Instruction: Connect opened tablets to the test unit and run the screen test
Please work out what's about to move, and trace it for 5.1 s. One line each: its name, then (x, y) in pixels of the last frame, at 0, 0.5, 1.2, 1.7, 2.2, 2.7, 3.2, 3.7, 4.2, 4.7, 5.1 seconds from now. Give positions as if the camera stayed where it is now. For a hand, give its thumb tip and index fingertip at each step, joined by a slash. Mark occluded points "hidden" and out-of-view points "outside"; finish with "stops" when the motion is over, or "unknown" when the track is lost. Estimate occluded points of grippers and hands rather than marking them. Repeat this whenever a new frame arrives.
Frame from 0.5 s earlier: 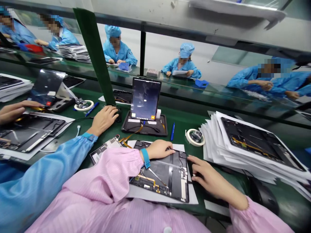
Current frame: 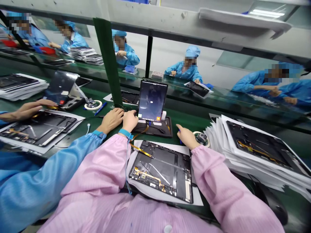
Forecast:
opened tablet on white sheet: (163, 170) (163, 170) (163, 170) (163, 170) (163, 170) (160, 166) (178, 130) (168, 105) stops
opened tablet on white sheet: hidden hidden (206, 120) (206, 120) (206, 120) (206, 120) (206, 120) (199, 117) (199, 117) (195, 112) (194, 108)
blue pen: (180, 137) (184, 127) (208, 170) (208, 169) (173, 128) stops
orange flex test cable: (142, 151) (142, 151) (152, 153) (153, 153) (153, 154) (152, 134) (149, 128) (146, 123) (146, 123) stops
left hand: (134, 114)/(133, 116) (142, 122)/(140, 126) (149, 156)/(148, 159) (150, 156)/(150, 160) (152, 157)/(152, 159) (158, 137)/(155, 139) (149, 121)/(148, 122) (151, 125)/(151, 128) stops
right hand: (180, 130)/(178, 127) (186, 135)/(182, 129) (192, 163)/(194, 165) (192, 164)/(194, 168) (186, 124)/(190, 116) (168, 147)/(172, 146) (196, 128)/(193, 130) (192, 114)/(195, 113) (194, 123)/(196, 121) (193, 118)/(196, 115) (202, 106)/(201, 107)

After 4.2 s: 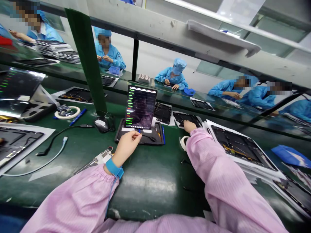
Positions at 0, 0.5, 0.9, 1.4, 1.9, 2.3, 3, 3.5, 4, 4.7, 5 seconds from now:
opened tablet on white sheet: (187, 120) (183, 117) (182, 113) (169, 158) (152, 181) stops
orange flex test cable: (136, 135) (136, 136) (136, 137) (120, 129) (143, 159) (139, 169) (140, 170) (139, 170) stops
small USB test plug: hidden hidden hidden hidden hidden hidden hidden hidden hidden (195, 191) (194, 180)
left hand: (142, 135)/(141, 137) (142, 136)/(141, 138) (141, 136)/(141, 138) (130, 126)/(130, 127) (144, 159)/(145, 161) (137, 170)/(140, 172) (140, 171)/(140, 173) (149, 159)/(149, 155) (154, 130)/(152, 122) (168, 161)/(164, 158) (166, 158)/(163, 157)
right hand: (182, 127)/(184, 124) (182, 122)/(184, 119) (189, 111)/(189, 112) (179, 187)/(173, 183) (145, 180)/(148, 175) (143, 172)/(145, 172) (144, 171)/(145, 172) (146, 167)/(147, 168) (147, 166)/(146, 168) (198, 195)/(194, 191) (200, 181)/(194, 177)

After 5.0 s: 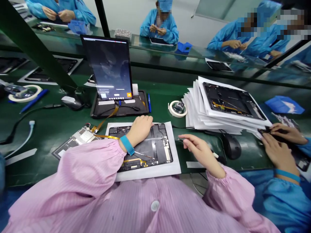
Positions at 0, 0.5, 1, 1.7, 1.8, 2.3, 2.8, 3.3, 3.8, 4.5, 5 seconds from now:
opened tablet on white sheet: (142, 147) (143, 150) (145, 151) (147, 152) (146, 152) (143, 150) stops
small USB test plug: (180, 140) (174, 145) (175, 145) (175, 146) (175, 148) (176, 147) (173, 144) stops
left hand: (153, 124)/(150, 124) (156, 127)/(153, 128) (157, 126)/(154, 128) (159, 126)/(154, 128) (159, 126)/(154, 129) (157, 127)/(153, 129) (158, 126)/(154, 128) (100, 96)/(100, 92) (111, 98)/(108, 90) (120, 95)/(117, 82) (132, 97)/(133, 88)
right hand: (185, 140)/(181, 137) (176, 147)/(172, 145) (175, 146)/(172, 144) (176, 149)/(172, 146) (176, 149)/(172, 143) (179, 148)/(175, 145) (176, 147)/(173, 145) (175, 146)/(173, 143) stops

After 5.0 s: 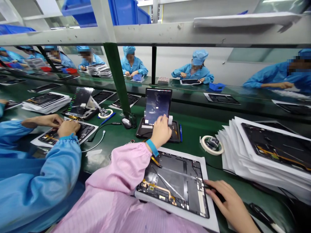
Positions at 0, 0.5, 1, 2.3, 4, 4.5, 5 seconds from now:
black USB cable: (265, 217) (223, 193) (218, 183) (222, 208) (222, 208) (210, 196) (212, 195)
left hand: (169, 129)/(170, 122) (189, 160)/(185, 162) stops
right hand: (209, 191)/(205, 184) (212, 186)/(208, 178) (213, 181)/(207, 176) (252, 198)/(248, 189) (278, 205)/(278, 195) (205, 188)/(211, 201) (211, 189)/(208, 188)

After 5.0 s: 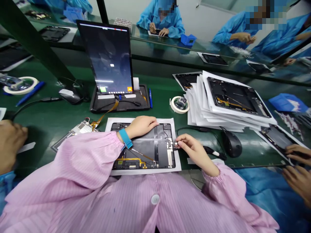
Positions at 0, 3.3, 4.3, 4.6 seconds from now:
blue pen: (150, 98) (150, 98) (150, 93) (166, 98)
black USB cable: (179, 145) (201, 146) stops
left hand: (158, 123)/(155, 126) (160, 123)/(156, 125) (102, 82)/(106, 79) (103, 89)/(100, 88)

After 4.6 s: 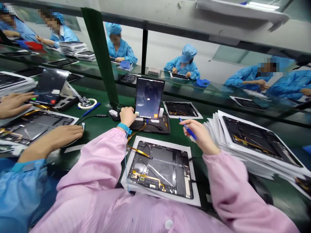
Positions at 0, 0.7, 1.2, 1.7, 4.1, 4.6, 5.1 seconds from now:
opened tablet on white sheet: (181, 109) (181, 109) (181, 109) (181, 109) (168, 99) (212, 116) (165, 159)
blue pen: (188, 129) (206, 161) (206, 167) (193, 155) (173, 130) stops
orange flex test cable: (141, 153) (149, 157) (149, 158) (148, 158) (130, 137) (148, 130) (150, 136)
left hand: (137, 114)/(135, 112) (155, 156)/(150, 153) (152, 159)/(147, 156) (152, 159)/(147, 157) (154, 132)/(155, 134) (152, 129)/(152, 131) (154, 138)/(154, 139)
right hand: (187, 126)/(181, 125) (194, 156)/(193, 156) (189, 161)/(191, 164) (185, 147)/(183, 144) (172, 94)/(174, 92) (244, 127)/(247, 126) (193, 169)/(197, 174)

